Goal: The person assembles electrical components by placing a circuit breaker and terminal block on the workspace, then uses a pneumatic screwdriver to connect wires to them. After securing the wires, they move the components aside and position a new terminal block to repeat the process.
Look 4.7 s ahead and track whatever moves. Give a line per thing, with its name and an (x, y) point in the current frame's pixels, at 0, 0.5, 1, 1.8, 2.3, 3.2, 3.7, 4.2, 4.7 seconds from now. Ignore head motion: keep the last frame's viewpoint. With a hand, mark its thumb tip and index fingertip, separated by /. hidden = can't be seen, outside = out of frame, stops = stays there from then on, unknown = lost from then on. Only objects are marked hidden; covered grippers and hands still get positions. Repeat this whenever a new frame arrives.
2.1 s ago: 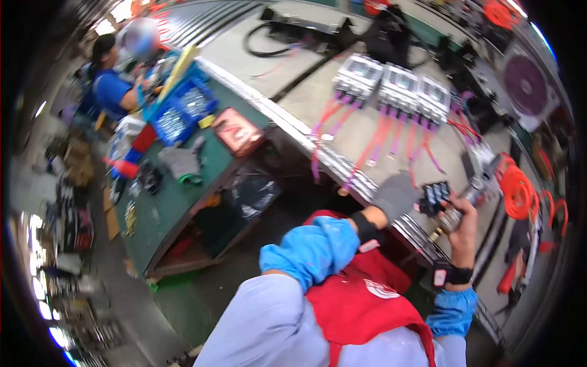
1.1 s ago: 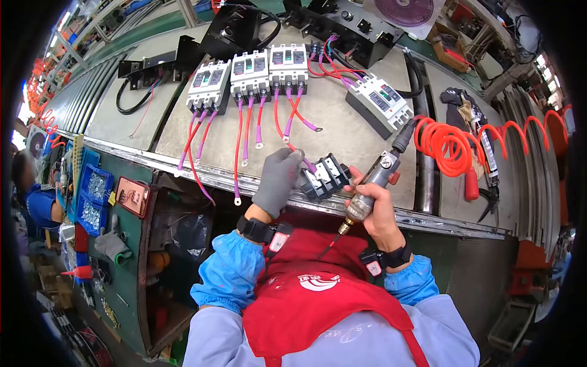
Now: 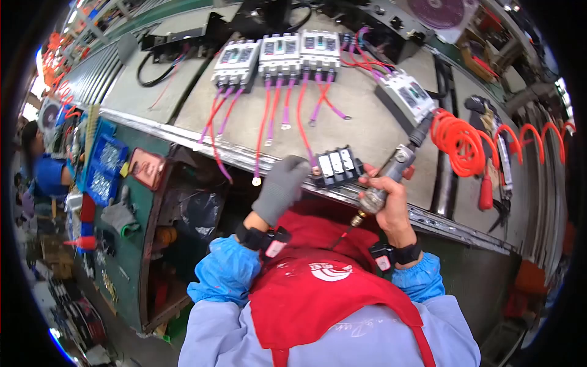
pneumatic screwdriver: (389, 176) (391, 175) (389, 174) (433, 146) (430, 141) (413, 125) (418, 128) (389, 168) hidden
left hand: (307, 165)/(308, 166) (318, 182)/(310, 178) (316, 161)/(319, 161) (330, 114)/(326, 102) (329, 93)/(329, 101) (335, 127)/(328, 130) (334, 139)/(330, 139) (336, 139)/(330, 139) (298, 167)/(302, 163)
right hand: (375, 181)/(370, 173) (378, 179)/(372, 173) (373, 178)/(365, 165) (410, 158)/(407, 142) (411, 156)/(401, 134) (393, 139)/(386, 127) (396, 140)/(393, 128) (376, 174)/(375, 164) (383, 171)/(383, 162)

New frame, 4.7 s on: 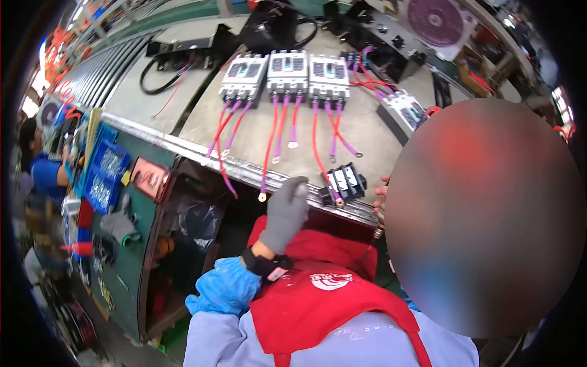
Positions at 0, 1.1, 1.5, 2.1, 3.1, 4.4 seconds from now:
pneumatic screwdriver: hidden (387, 194) (412, 197) (383, 197) (399, 164) (405, 128)
black terminal block: (343, 184) (343, 184) (343, 184) (343, 184) (361, 157) (348, 120)
white circuit breaker with red wires: (329, 77) (344, 84) (338, 82) (357, 90) (331, 160) (358, 177)
left hand: (306, 185)/(308, 181) (378, 128)/(373, 133) (352, 126)/(371, 109) (409, 75)/(391, 77) (370, 78)/(354, 99) (349, 102)/(336, 111)
right hand: (386, 189)/(385, 181) (377, 202)/(369, 183) (402, 201)/(395, 184) (372, 218)/(361, 187) (385, 174)/(383, 163) (399, 144)/(385, 128)

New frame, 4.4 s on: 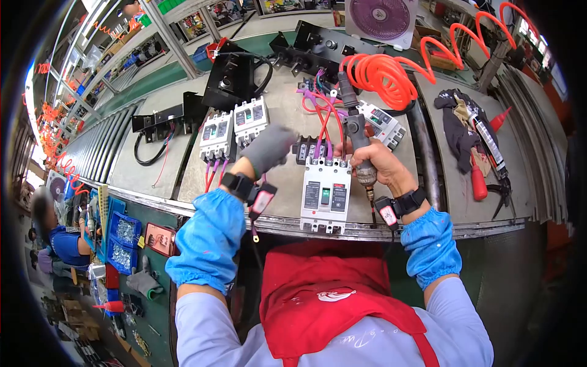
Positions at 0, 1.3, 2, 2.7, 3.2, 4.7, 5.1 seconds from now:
pneumatic screwdriver: (359, 142) (346, 135) (377, 119) (373, 124) (400, 105) (389, 87) (386, 94)
black terminal block: (311, 150) (306, 126) stops
left hand: (301, 136)/(294, 148) (311, 130)/(307, 138) (297, 164)/(294, 156) (295, 133)/(293, 135) (278, 153)/(289, 151) (299, 146)/(309, 163) (295, 144)/(309, 156)
right hand: (356, 160)/(341, 149) (347, 155)/(338, 149) (366, 133)/(360, 125) (364, 130)/(356, 120) (393, 100)/(383, 77) (365, 93)/(358, 71) (360, 98)/(355, 77)

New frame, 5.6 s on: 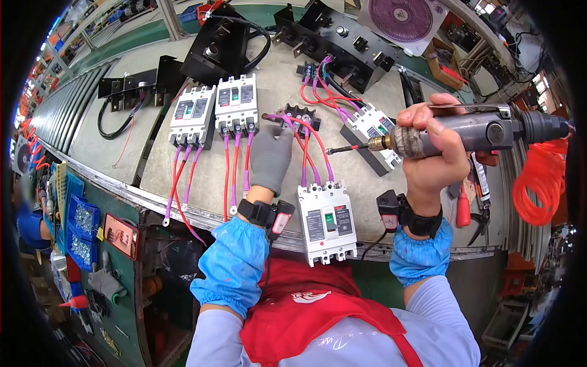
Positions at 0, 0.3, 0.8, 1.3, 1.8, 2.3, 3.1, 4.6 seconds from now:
pneumatic screwdriver: (459, 135) (462, 136) (475, 151) (482, 162) (446, 151) (448, 151) (456, 148) (359, 61)
left hand: (289, 128)/(284, 135) (273, 107)/(284, 123) (304, 129)/(295, 127) (311, 113)/(292, 121) (317, 121)/(308, 124) (288, 140)/(293, 149) (312, 101)/(319, 106) (298, 143)/(297, 157)
right hand: (437, 126)/(431, 94) (442, 126)/(435, 96) (459, 142)/(452, 109) (468, 155)/(463, 124) (420, 149)/(421, 133) (422, 148)/(421, 132) (433, 144)/(430, 122) (332, 65)/(328, 50)

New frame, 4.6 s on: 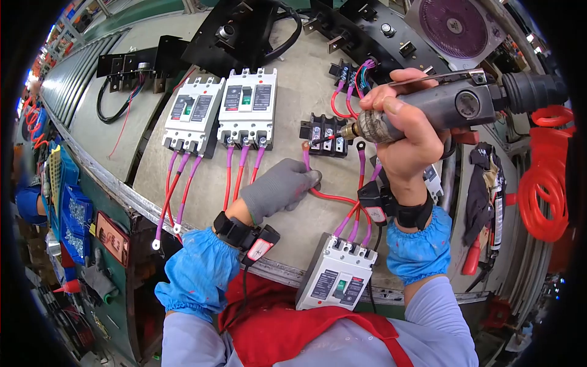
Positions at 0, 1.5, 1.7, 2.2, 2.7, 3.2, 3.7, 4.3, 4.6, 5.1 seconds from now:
pneumatic screwdriver: (436, 108) (351, 61) (362, 57) (389, 69) (353, 59) (353, 69) (360, 56) (377, 53) (386, 56) (361, 64)
left hand: (319, 175)/(315, 190) (321, 175)/(309, 184) (322, 176)/(309, 185) (318, 177)/(309, 185) (317, 174)/(307, 173) (318, 171)/(309, 173) (317, 171)/(308, 174) (365, 86)/(341, 41) (385, 94)/(348, 67) (324, 170)/(303, 171)
right hand: (397, 104)/(392, 72) (309, 83)/(313, 66) (323, 77)/(326, 59) (353, 78)/(351, 64) (311, 80)/(310, 66) (311, 82)/(311, 69) (318, 75)/(317, 59) (313, 97)/(325, 71) (318, 96)/(327, 77) (317, 79)/(323, 73)

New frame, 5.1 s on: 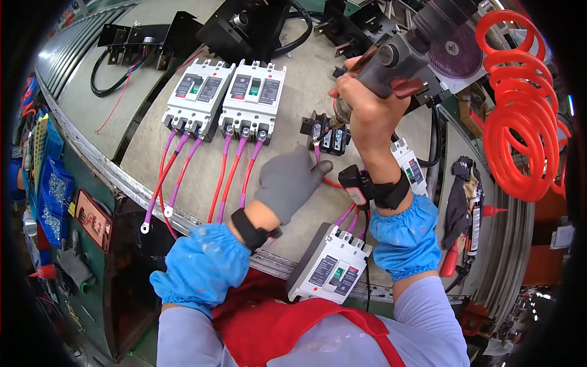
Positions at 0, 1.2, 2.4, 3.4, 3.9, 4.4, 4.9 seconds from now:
pneumatic screwdriver: (383, 72) (372, 66) (378, 67) (502, 224) (496, 225) (492, 217) (502, 189)
left hand: (325, 164)/(304, 164) (321, 159)/(307, 162) (321, 157)/(306, 158) (348, 175)/(352, 182) (347, 168)/(356, 182) (358, 162)/(360, 186) (369, 158)/(364, 161)
right hand: (343, 77)/(349, 73) (336, 81)/(342, 72) (347, 81)/(349, 64) (486, 224)/(491, 172) (478, 227)/(489, 177) (476, 220)/(483, 171) (494, 180)/(496, 144)

